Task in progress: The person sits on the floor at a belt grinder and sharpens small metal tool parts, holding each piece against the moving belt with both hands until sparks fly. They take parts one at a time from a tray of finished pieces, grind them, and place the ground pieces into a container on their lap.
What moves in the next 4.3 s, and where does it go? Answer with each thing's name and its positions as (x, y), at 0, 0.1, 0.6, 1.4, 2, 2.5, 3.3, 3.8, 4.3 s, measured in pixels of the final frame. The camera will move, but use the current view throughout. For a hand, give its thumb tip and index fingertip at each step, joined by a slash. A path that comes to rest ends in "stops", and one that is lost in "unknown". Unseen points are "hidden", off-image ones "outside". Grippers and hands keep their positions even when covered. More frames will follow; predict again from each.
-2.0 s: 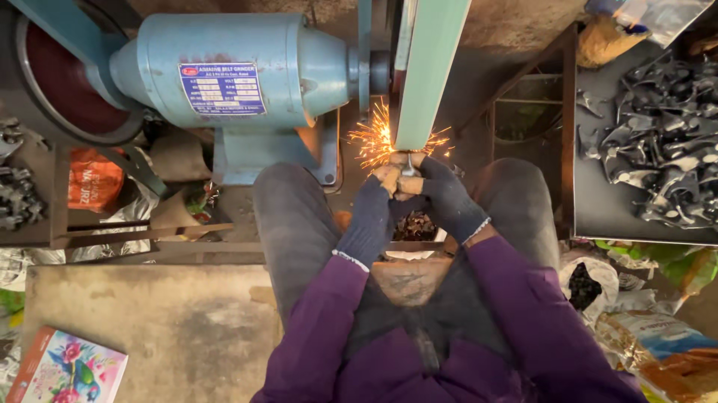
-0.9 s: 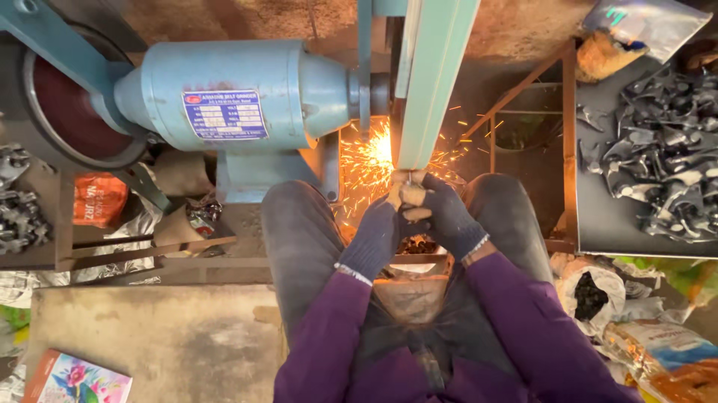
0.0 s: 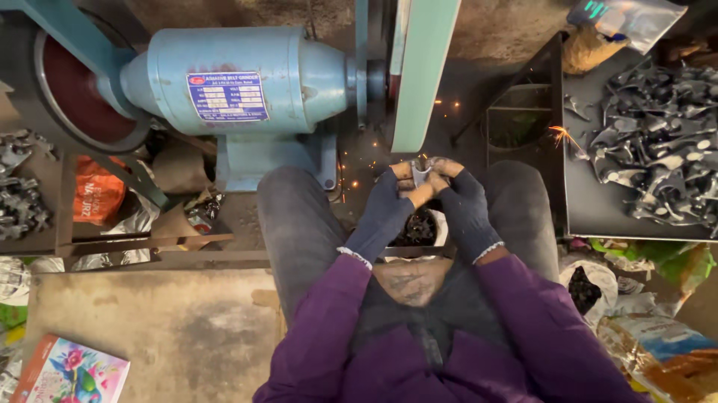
forked metal part: (421, 171) (425, 179) (442, 183) hidden hidden hidden hidden hidden hidden
forked metal part: (573, 106) (573, 106) (573, 106) (579, 84) (395, 177) (431, 143) (394, 160) (392, 176) (422, 161)
left hand: (425, 187)/(420, 170) (430, 200)/(425, 173) (432, 206)/(426, 173) (445, 220)/(435, 202) (401, 176)/(397, 169) (429, 165)/(429, 163) (383, 162)/(381, 157) (378, 173)/(386, 179) (422, 162)/(424, 172)
right hand: (434, 179)/(432, 166) (438, 182)/(439, 166) (454, 193)/(462, 165) (564, 94)/(581, 74) (408, 188)/(405, 204) (440, 141)/(444, 119) (398, 164)/(403, 166) (399, 184)/(403, 170) (433, 173)/(425, 177)

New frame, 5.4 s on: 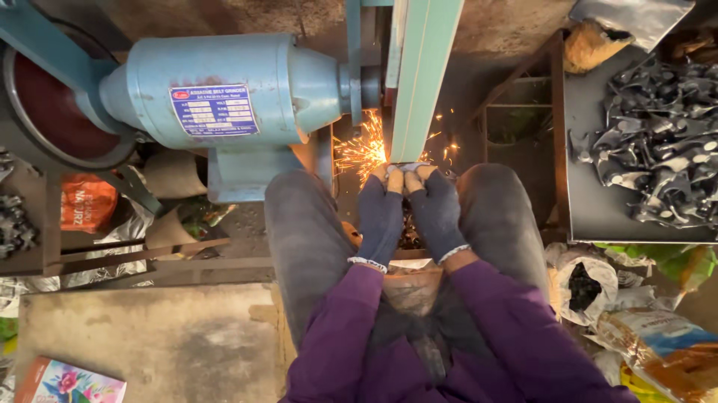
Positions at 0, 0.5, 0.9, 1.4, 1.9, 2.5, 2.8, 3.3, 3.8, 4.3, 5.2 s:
forked metal part: (404, 168) (376, 168) (399, 182) (402, 175) (403, 196) (396, 180) (405, 180) (404, 187) hidden hidden hidden
forked metal part: (580, 149) (580, 149) (580, 149) (580, 149) (580, 149) (580, 149) (580, 149) (580, 149) (591, 118) (396, 189) (550, 141)
left hand: (396, 173)/(398, 170) (367, 171)/(369, 170) (383, 187)/(386, 187) (387, 176)/(400, 173) (390, 194)/(401, 195) (390, 174)/(408, 176) (401, 183)/(405, 186) (404, 195)/(399, 184) (429, 218)/(415, 203) (392, 197)/(382, 182) (415, 198)/(412, 188)
right hand: (410, 176)/(409, 175) (382, 176)/(387, 177) (400, 201)/(398, 179) (397, 182)/(386, 170) (392, 225)/(397, 177) (396, 178)/(393, 176) (412, 195)/(402, 179) (455, 188)/(461, 183) (586, 119)/(599, 105) (410, 202)/(406, 203) (559, 135)/(568, 129)

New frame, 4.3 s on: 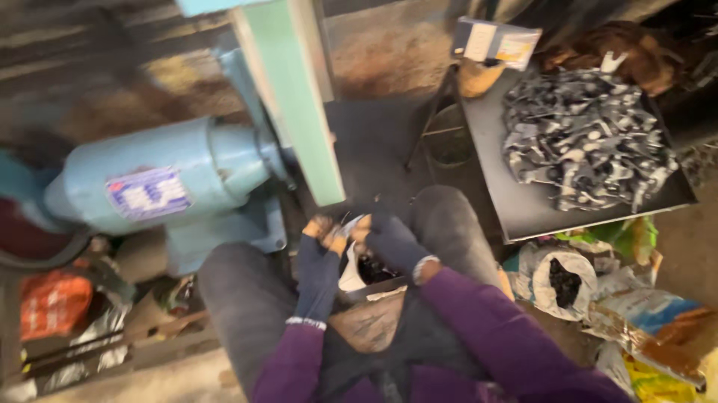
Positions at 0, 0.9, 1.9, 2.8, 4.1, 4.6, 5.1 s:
forked metal part: (342, 228) (455, 160) (498, 165) (499, 161) (340, 224) (335, 207) (336, 215)
left hand: (338, 236)/(328, 224) (357, 233)/(355, 225) (551, 99)/(542, 86) (542, 178)/(537, 156) (329, 232)/(319, 217) (323, 210)/(331, 206) (321, 219)/(331, 219)
right hand: (356, 237)/(354, 239) (461, 154)/(465, 147) (493, 182)/(498, 168) (497, 168)/(501, 162) (348, 231)/(346, 236) (339, 214)/(339, 214) (340, 220)/(349, 214)

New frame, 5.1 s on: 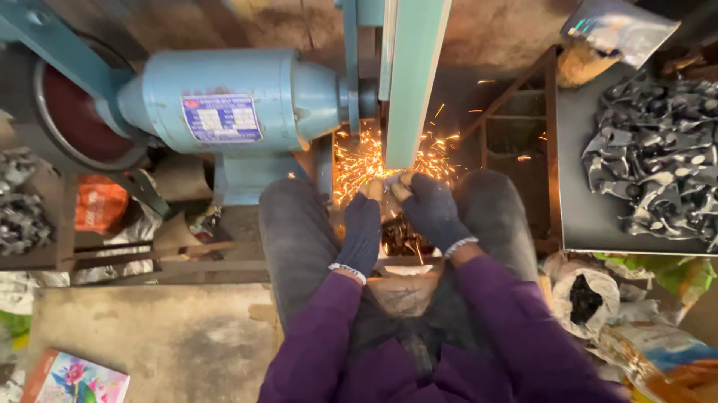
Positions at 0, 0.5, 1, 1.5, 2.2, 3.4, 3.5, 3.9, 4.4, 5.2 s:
forked metal part: (389, 182) (403, 199) (413, 175) (398, 178) (395, 173) (401, 193) (398, 184) (399, 192) (403, 201) (399, 183)
left hand: (373, 183)/(381, 185) (399, 183)/(402, 183) (413, 178)/(419, 188) (397, 177)/(402, 177) (389, 180)/(384, 185) (393, 196)/(398, 193) (386, 190)/(396, 193) (385, 193)/(396, 193) (387, 198)/(397, 210) (396, 189)/(397, 188)
right hand: (395, 189)/(404, 184) (407, 197)/(404, 211) (420, 189)/(411, 193) (406, 185)/(399, 189) (399, 181)/(399, 180) (390, 214)/(386, 181) (392, 203)/(383, 181) (392, 213)/(390, 184) (395, 220)/(388, 191) (405, 196)/(402, 182)

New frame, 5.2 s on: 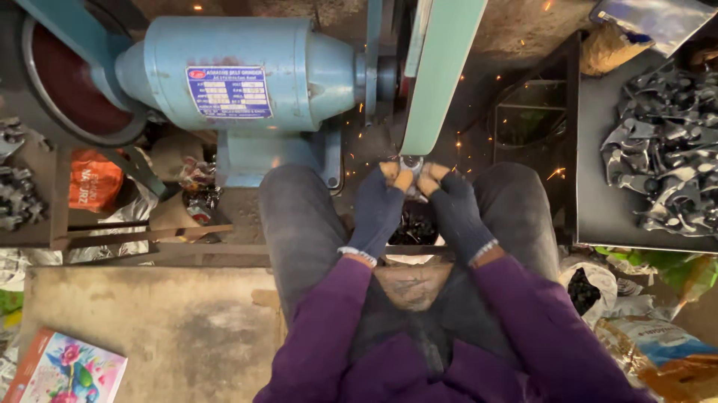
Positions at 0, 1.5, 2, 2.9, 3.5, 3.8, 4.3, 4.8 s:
forked metal part: hidden (575, 123) (401, 188) (437, 149) (405, 162) (394, 165) (424, 182) (399, 161)
left hand: (408, 175)/(409, 174) (437, 202)/(434, 195) (385, 179)/(393, 173) (436, 165)/(437, 167) (391, 163)/(392, 159) (381, 169)/(386, 165) (421, 169)/(424, 171) (406, 161)/(405, 160)
right hand: (418, 183)/(415, 168) (566, 127)/(587, 106) (411, 204)/(410, 200) (447, 139)/(449, 123) (407, 166)/(410, 168) (400, 172)/(406, 169) (428, 183)/(422, 194) (406, 180)/(397, 180)

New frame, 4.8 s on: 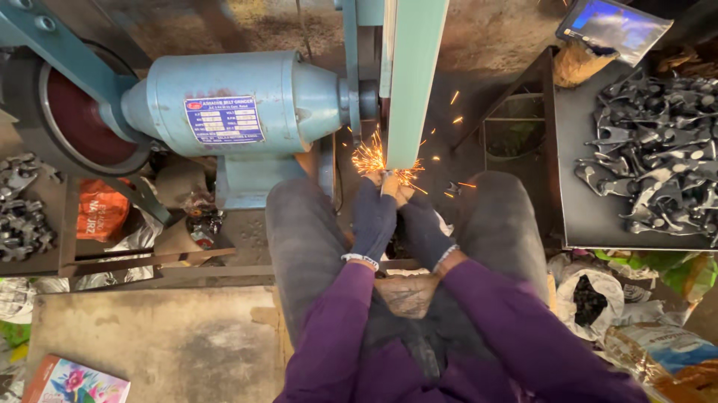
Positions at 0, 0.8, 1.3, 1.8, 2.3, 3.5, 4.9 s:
forked metal part: (387, 177) (402, 176) (376, 175) (403, 190) (399, 183) (400, 190) hidden
forked metal part: (598, 179) (598, 179) (598, 179) (598, 179) (598, 179) (598, 179) (397, 200)
left hand: (393, 176)/(393, 175) (395, 179)/(396, 177) (368, 177)/(365, 175) (397, 200)/(398, 198) (385, 187)/(395, 184) (390, 182)/(406, 189) (380, 200)/(382, 194)
right hand: (395, 194)/(387, 195) (409, 185)/(408, 184) (381, 183)/(385, 185) (404, 218)/(403, 185) (394, 191)/(384, 178) (398, 201)/(391, 181) (401, 209)/(409, 204)

